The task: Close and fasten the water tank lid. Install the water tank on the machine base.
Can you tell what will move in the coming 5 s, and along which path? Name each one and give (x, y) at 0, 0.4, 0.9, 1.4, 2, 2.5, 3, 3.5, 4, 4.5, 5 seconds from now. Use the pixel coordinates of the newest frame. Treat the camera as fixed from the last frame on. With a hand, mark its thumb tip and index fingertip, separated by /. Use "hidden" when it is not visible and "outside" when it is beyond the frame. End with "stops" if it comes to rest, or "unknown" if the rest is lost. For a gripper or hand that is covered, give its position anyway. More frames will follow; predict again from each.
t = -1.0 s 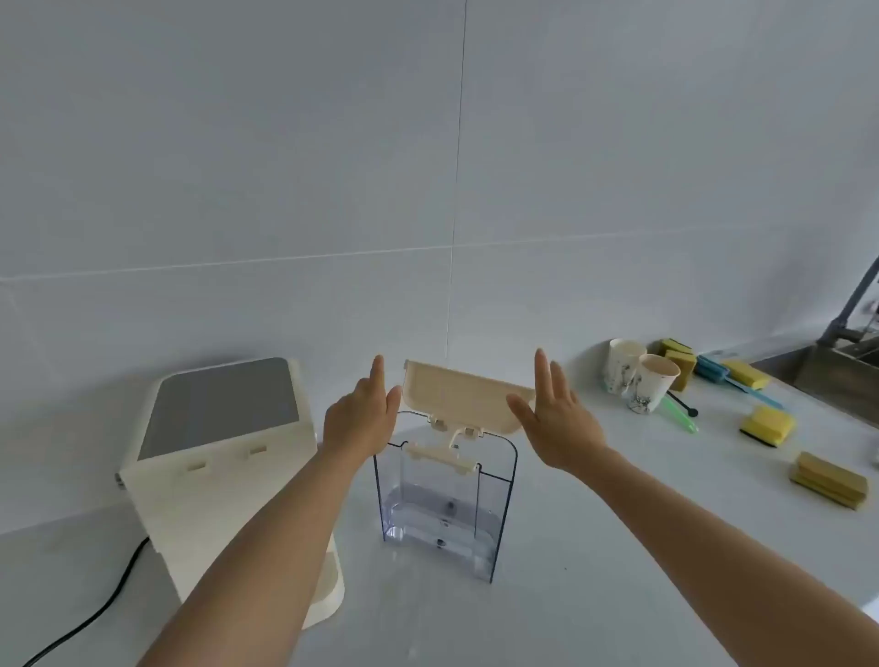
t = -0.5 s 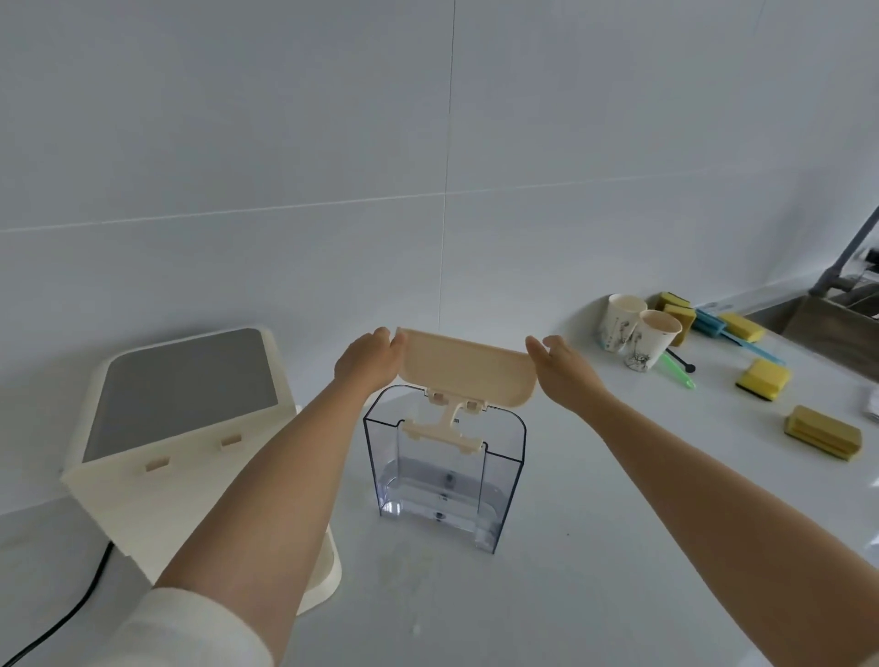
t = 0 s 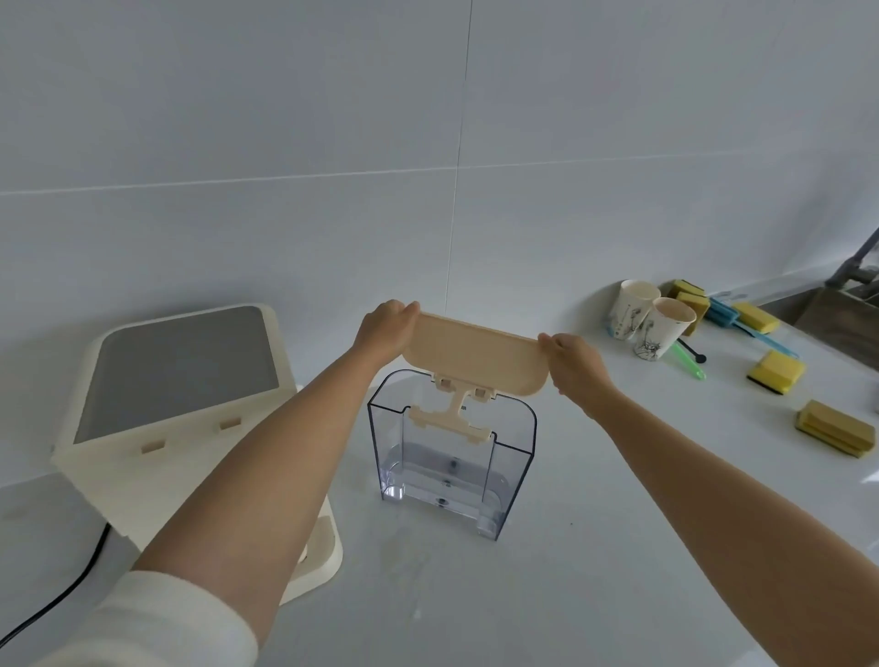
clear water tank with cream hinged lid: (452, 437) (452, 442) (451, 459) (451, 463) (452, 463) (446, 473) (416, 483) (422, 475) (413, 476) (413, 483) (414, 490)
left hand: (413, 304)/(413, 326) (394, 320)/(392, 333) (381, 380)/(383, 371) (388, 408)/(396, 387) (457, 402)/(378, 406) (433, 403)/(411, 380) (425, 390)/(401, 371) (464, 487)/(434, 464) (426, 482)/(420, 469) (374, 480)/(363, 433) (378, 498)/(314, 423)
right hand: (543, 335)/(554, 365) (537, 344)/(559, 381) (514, 441)/(531, 439) (522, 475)/(527, 449) (486, 402)/(501, 387) (457, 447)/(475, 456) (447, 403)/(476, 431) (385, 373)/(376, 376) (401, 381)/(398, 385) (437, 399)/(437, 398) (455, 416)/(461, 368)

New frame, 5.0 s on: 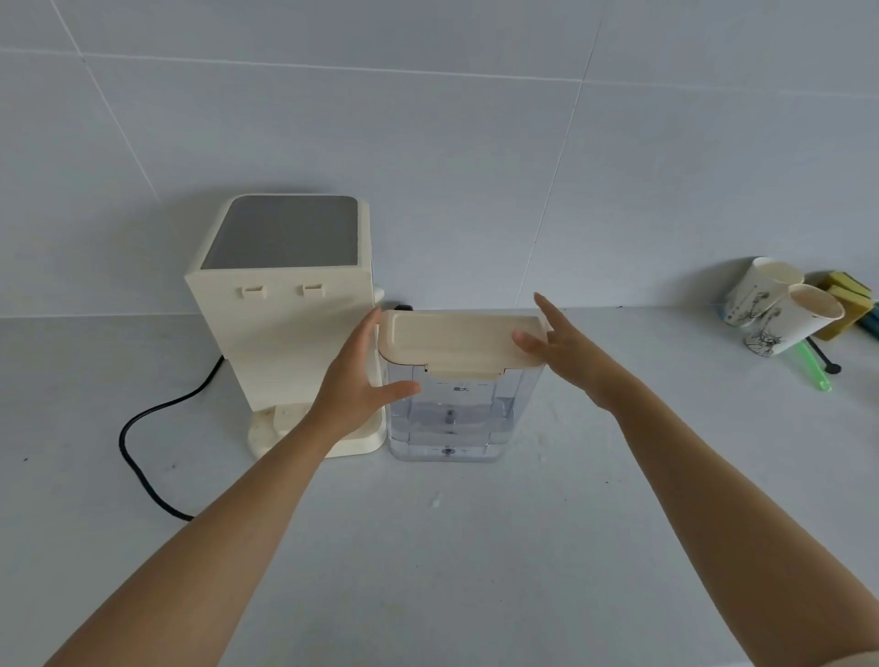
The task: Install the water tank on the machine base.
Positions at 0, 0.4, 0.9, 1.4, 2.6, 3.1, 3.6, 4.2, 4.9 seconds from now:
clear water tank with cream hinged lid: (455, 389) (457, 390) (455, 389) (397, 356) (282, 325) (288, 345) (292, 355) stops
left hand: (420, 384)/(380, 307) (426, 407)/(397, 353) (427, 410)/(398, 350) (355, 381)/(340, 324) (236, 351)/(236, 302) (248, 380)/(243, 322) (249, 382)/(240, 327) (251, 385)/(245, 335) (252, 377)/(228, 334)
right hand: (509, 330)/(529, 292) (491, 413)/(508, 346) (485, 412)/(509, 361) (437, 383)/(464, 321) (321, 350)/(343, 298) (320, 373)/(346, 315) (326, 381)/(349, 326) (326, 386)/(351, 329) (319, 378)/(361, 315)

